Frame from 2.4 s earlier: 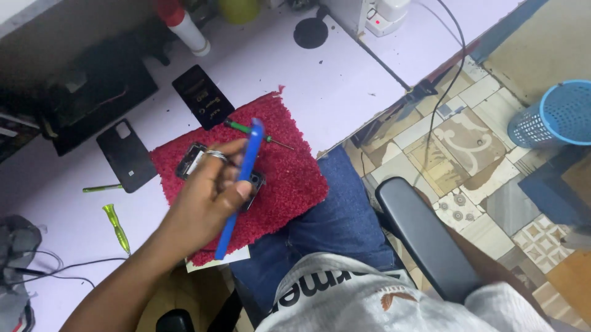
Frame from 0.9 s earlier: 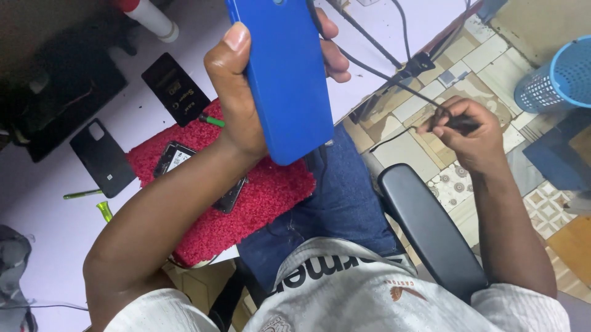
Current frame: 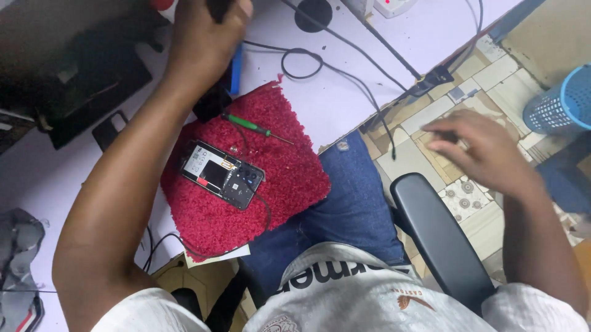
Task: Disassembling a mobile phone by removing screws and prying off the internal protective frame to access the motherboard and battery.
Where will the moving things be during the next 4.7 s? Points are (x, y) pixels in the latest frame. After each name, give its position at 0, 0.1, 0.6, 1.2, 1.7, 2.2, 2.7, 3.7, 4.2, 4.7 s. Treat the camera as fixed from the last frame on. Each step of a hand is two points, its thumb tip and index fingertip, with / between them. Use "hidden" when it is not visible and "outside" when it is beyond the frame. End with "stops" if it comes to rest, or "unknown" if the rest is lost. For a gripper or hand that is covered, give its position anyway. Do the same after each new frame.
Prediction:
blue-cased smartphone: (229, 41) (242, 27) (257, 49) (297, 34) (299, 34) (296, 33) (367, 58) (432, 22) (424, 28) (424, 28)
black charging cable: (356, 81) (356, 81) (341, 84) (373, 73) (381, 70) (381, 68) (436, 101) (401, 103) (396, 100) (396, 100)
thin black cord: (263, 226) (263, 226) (263, 226) (263, 226) (263, 226) (263, 226) (263, 226) (344, 135) (338, 129) (164, 298)
left hand: (242, 1)/outside (263, 28)/outside (268, 30)/(239, 10) outside/(285, 13) (276, 2)/(294, 13) (282, 8)/(290, 21) (376, 31)/(326, 14) (327, 164)/(338, 158) (285, 193)/(286, 151) (297, 82)/(295, 55)
right hand: (432, 144)/(425, 132) (399, 136)/(388, 110) (370, 156)/(358, 130) (355, 103)/(359, 100) (355, 102)/(364, 112) (354, 99)/(365, 108) (378, 87)/(394, 50) (430, 64)/(469, 35) (446, 59)/(474, 35) (289, 265)/(274, 278)

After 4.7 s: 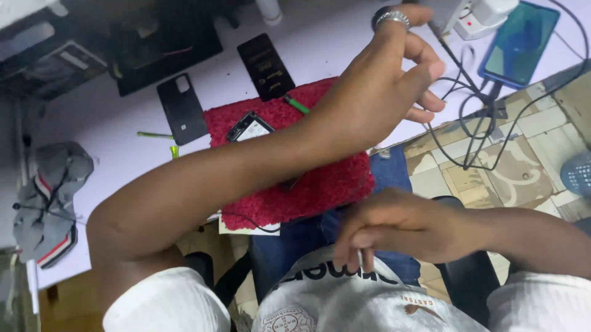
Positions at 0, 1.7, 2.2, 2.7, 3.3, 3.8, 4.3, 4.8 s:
black phone with exposed battery: (257, 138) (257, 138) (257, 138) (257, 138) (274, 121) (267, 112) (252, 122) (260, 128)
small metal pry blade: (359, 258) hidden hidden hidden hidden hidden (300, 152) (307, 156)
left hand: (439, 60)/(431, 35) (328, 56)/(301, 52) (237, 77)/(228, 94) (247, 135)/(234, 113) (247, 144)/(228, 122) (279, 150)/(253, 115) (267, 146)/(252, 123) (273, 157)/(255, 133)

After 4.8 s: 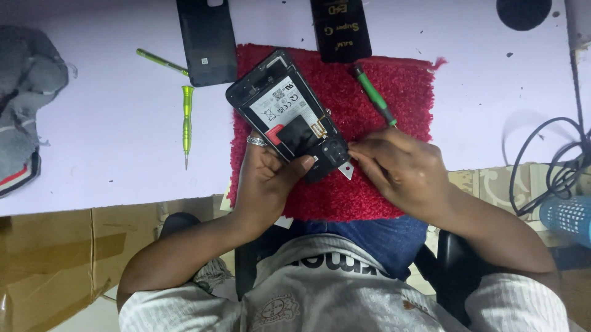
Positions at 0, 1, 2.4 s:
left hand: (304, 162)/(287, 126) (302, 156)/(288, 122) (310, 164)/(303, 128)
right hand: (352, 151)/(349, 150) (361, 151)/(358, 146) (355, 165)/(335, 171)

